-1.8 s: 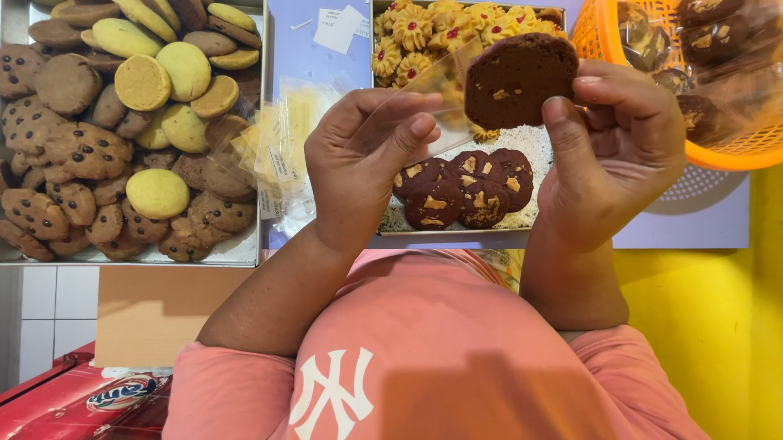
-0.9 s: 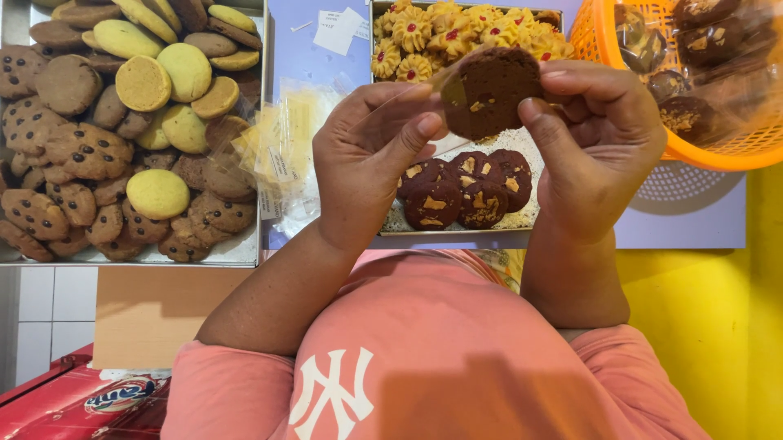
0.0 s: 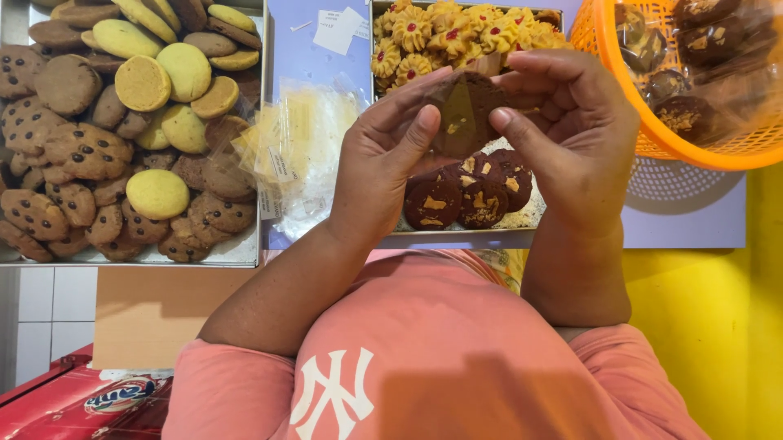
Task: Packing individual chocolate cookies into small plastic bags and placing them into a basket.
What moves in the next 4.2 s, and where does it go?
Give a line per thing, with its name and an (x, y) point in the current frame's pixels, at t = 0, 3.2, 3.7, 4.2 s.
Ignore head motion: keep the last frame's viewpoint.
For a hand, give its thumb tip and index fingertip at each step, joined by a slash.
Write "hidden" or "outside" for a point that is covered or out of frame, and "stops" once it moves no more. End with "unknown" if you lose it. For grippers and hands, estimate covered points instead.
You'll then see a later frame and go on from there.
chocolate cookie with nut pieces: (465, 114) (292, 145) (300, 142) (354, 148)
small clear plastic bag: (462, 110) (295, 138) (303, 134) (359, 139)
left hand: (436, 113)/(449, 80) (274, 130)/(279, 111) (285, 128)/(289, 109) (345, 133)/(348, 117)

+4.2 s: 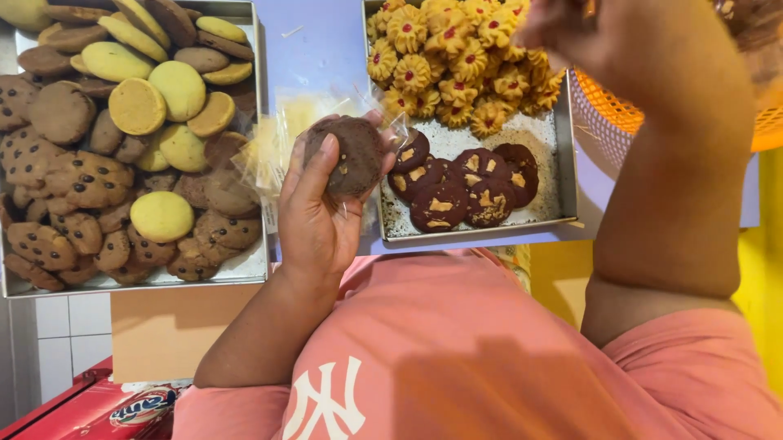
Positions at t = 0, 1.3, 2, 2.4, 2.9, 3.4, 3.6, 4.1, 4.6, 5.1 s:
chocolate cookie with nut pieces: (345, 156) (408, 154) (439, 156) (444, 166) (449, 174) (448, 171) (453, 170) stops
small clear plastic bag: (350, 147) (416, 145) (447, 147) (455, 152) (461, 160) (460, 158) (464, 157) (470, 156) (468, 160) (466, 162)
white printed paper label: hidden (567, 132) (576, 127) (525, 129) (497, 143) (472, 151) (466, 160) (473, 157) (467, 163) (460, 164)
left hand: (335, 143)/(337, 125) (406, 143)/(404, 123) (411, 126)/(448, 121) (419, 135)/(454, 115) (416, 140)/(462, 115) (417, 132)/(467, 108) (415, 128)/(470, 107) (425, 137)/(473, 109) (425, 143)/(478, 107) (421, 139)/(471, 104)
right hand: (534, 60)/(548, 55) (558, 140)/(575, 119) (571, 135)/(598, 129) (546, 128)/(562, 118) (513, 142)/(534, 132) (498, 150)/(502, 137) (495, 152)/(510, 123) (505, 142)/(527, 114) (496, 144)/(524, 119) (490, 151)/(514, 113)

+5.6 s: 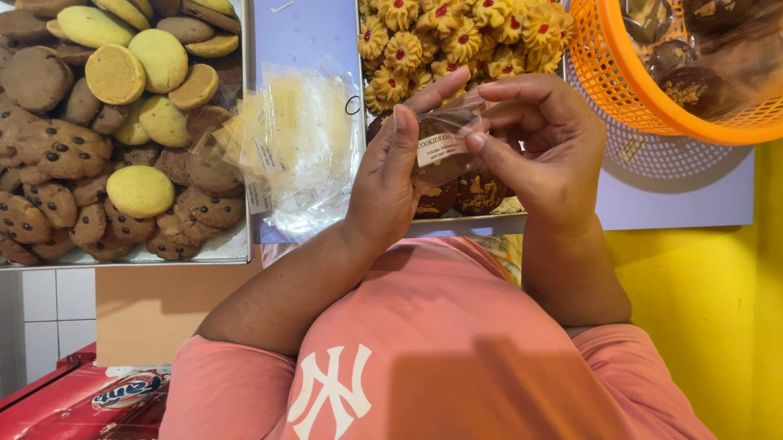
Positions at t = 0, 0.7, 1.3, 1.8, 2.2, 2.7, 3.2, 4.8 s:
chocolate cookie with nut pieces: (438, 148) (429, 127) (448, 138) (481, 165) (469, 163) (487, 185) (479, 193) hidden
small clear plastic bag: (449, 138) (442, 115) (461, 122) (486, 162) (480, 160) (494, 183) (482, 195) hidden
white printed paper label: (442, 148) (423, 127) (443, 137) (468, 172) (455, 170) hidden hidden hidden
left hand: (404, 110)/(462, 77) (382, 88)/(429, 45) (400, 102)/(444, 56) (462, 147)/(469, 134) (460, 144)/(463, 141) (484, 173)/(487, 162) (448, 139)/(488, 147) (447, 159)/(429, 103)
right hand: (469, 135)/(490, 93) (506, 135)/(520, 96) (492, 146)/(512, 144) (514, 164)/(534, 159) (503, 173)/(536, 63) (487, 191)/(470, 144) (516, 193)/(499, 171) unknown

